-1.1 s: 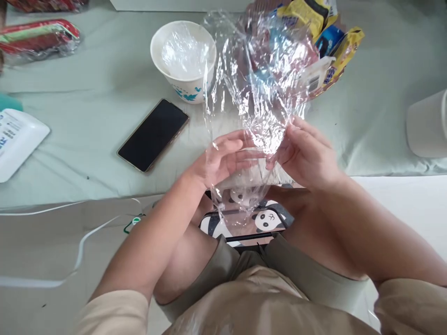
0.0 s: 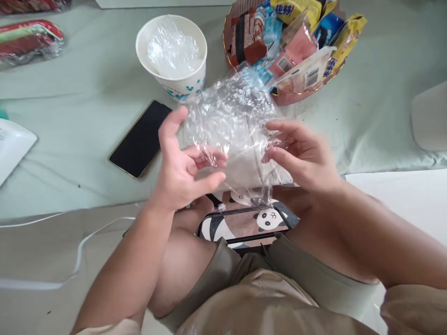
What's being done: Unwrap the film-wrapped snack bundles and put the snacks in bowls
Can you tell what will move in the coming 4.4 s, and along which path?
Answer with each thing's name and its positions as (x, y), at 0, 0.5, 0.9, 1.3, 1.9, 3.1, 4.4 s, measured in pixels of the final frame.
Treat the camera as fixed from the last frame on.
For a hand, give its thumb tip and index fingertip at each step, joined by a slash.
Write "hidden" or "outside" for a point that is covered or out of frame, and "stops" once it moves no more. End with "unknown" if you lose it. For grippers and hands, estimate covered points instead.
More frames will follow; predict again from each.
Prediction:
clear plastic film: (234, 130) (230, 166) (239, 153) (243, 142) (235, 157) hidden (98, 58)
left hand: (226, 170)/(196, 115) (223, 169)/(220, 149) (221, 144)/(216, 137) (231, 152)/(226, 145) (223, 153)/(219, 138) (140, 89)/(143, 92) (109, 99)/(105, 94)
right hand: (262, 155)/(262, 129) (263, 162)/(273, 168) (258, 157)/(263, 134) (259, 153)/(260, 144) (249, 162)/(264, 145) outside unknown

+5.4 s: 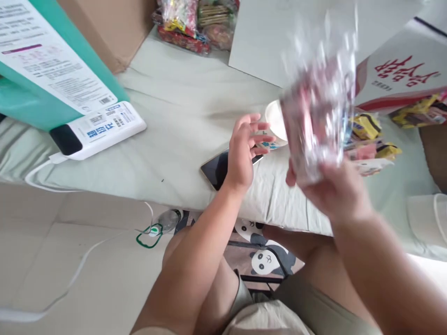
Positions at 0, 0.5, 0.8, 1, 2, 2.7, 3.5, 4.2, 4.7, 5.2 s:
red and green snack bundle: (318, 116) (323, 200) (309, 173) (308, 172) (302, 176) (300, 179) (297, 177) (297, 176) (302, 182) (304, 182)
white utility knife: (333, 199) (333, 199) (333, 199) (333, 199) (333, 199) (331, 196) (321, 194) (323, 216) (343, 195) (348, 195)
left hand: (250, 119)/(262, 121) (331, 186)/(329, 181) (323, 175)/(322, 180) (321, 175)/(320, 167) unknown
right hand: (303, 153)/(295, 159) (327, 215)/(314, 219) (319, 188)/(304, 191) (315, 188)/(300, 192) (318, 189)/(303, 194) (336, 202)/(333, 197) (320, 189)/(314, 205) (323, 218)/(324, 238) (348, 202)/(346, 196) (326, 216)/(319, 216)

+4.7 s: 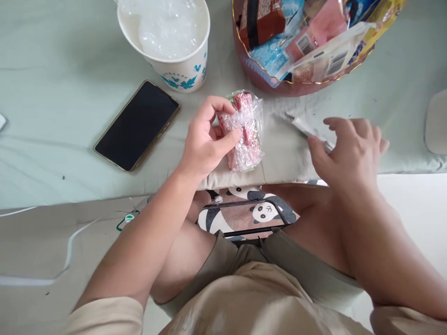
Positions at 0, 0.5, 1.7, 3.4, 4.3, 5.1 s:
red and green snack bundle: (242, 132) (238, 132) (258, 130) (325, 124) outside outside
clear plastic film: hidden (234, 103) (247, 106) (188, 95) (196, 118) (170, 130)
white utility knife: (307, 131) (314, 124) stops
left hand: (247, 131)/(231, 113) (227, 109)/(218, 101) (255, 134)/(223, 104) outside/(12, 58) (75, 43)/(66, 64) (77, 31)/(60, 61)
right hand: (311, 139)/(313, 132) (260, 172)/(248, 175) (245, 159)/(256, 139) (330, 116)/(316, 108) outside (211, 136)/(184, 61)

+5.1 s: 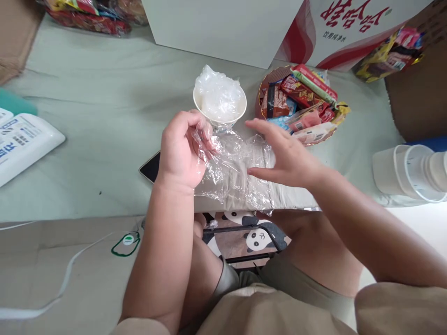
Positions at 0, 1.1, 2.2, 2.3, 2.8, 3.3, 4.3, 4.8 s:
clear plastic film: (237, 167) (288, 155) (281, 153) (273, 151) (276, 157) (281, 163) (254, 192) (267, 162)
left hand: (200, 115)/(199, 132) (256, 137)/(260, 144) (232, 143)/(222, 154) (224, 139)/(218, 147) (251, 159)/(248, 144) (243, 137)/(242, 149) (269, 157)/(254, 157) (260, 151)/(247, 163)
right hand: (249, 170)/(242, 128) (358, 144)/(331, 159) (369, 147)/(326, 169) (351, 146)/(320, 165) (325, 166)/(327, 155) unknown

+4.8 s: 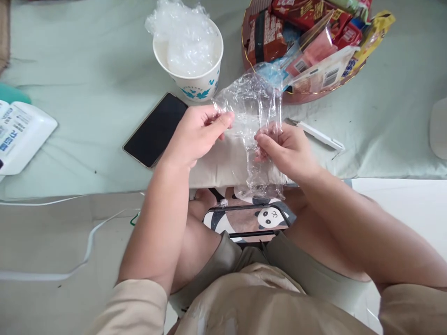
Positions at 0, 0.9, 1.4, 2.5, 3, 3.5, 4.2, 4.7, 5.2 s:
clear plastic film: (250, 126) (260, 108) (269, 108) (277, 101) (259, 97) (249, 116) (249, 139) (251, 135) (240, 147)
left hand: (237, 111)/(225, 131) (246, 143)/(239, 144) (238, 126)/(225, 144) (263, 140)/(257, 106) (244, 120)/(222, 75) (243, 145)/(248, 115) (239, 100)/(229, 103) (251, 133)/(243, 130) (232, 123)/(227, 129)
right hand: (250, 133)/(259, 143) (271, 109)/(272, 127) (284, 104)/(275, 121) (292, 116)/(280, 131) (296, 115)/(303, 91) (282, 136)/(279, 137) (265, 140)/(273, 137) (257, 146)/(261, 131) (275, 128)/(262, 142)

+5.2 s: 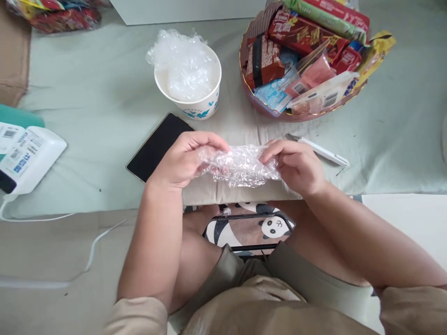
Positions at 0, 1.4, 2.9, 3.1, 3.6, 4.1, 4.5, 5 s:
clear plastic film: (241, 165) outside hidden (179, 92) (187, 82) (188, 53) outside outside
white paper bowl with blue print: (189, 80) (189, 80) (190, 90) (186, 91) (193, 88) (193, 59) outside outside
pink gold-rimmed snack bowl: (307, 61) (307, 61) (307, 61) (307, 61) (307, 61) (295, 55) (335, 57) (440, 56)
left hand: (232, 149)/(226, 153) (169, 120)/(170, 127) (180, 122)/(180, 103) (184, 132)/(176, 99) (194, 122)/(186, 92) (211, 98)/(193, 75) (256, 43)/outside outside
right hand: (276, 150)/(263, 164) (204, 13)/outside (150, 80)/(168, 100) (153, 81)/(165, 87) (327, 116)/(333, 103) (303, 118)/(317, 107) (343, 117)/(359, 108) (401, 118)/(420, 118)

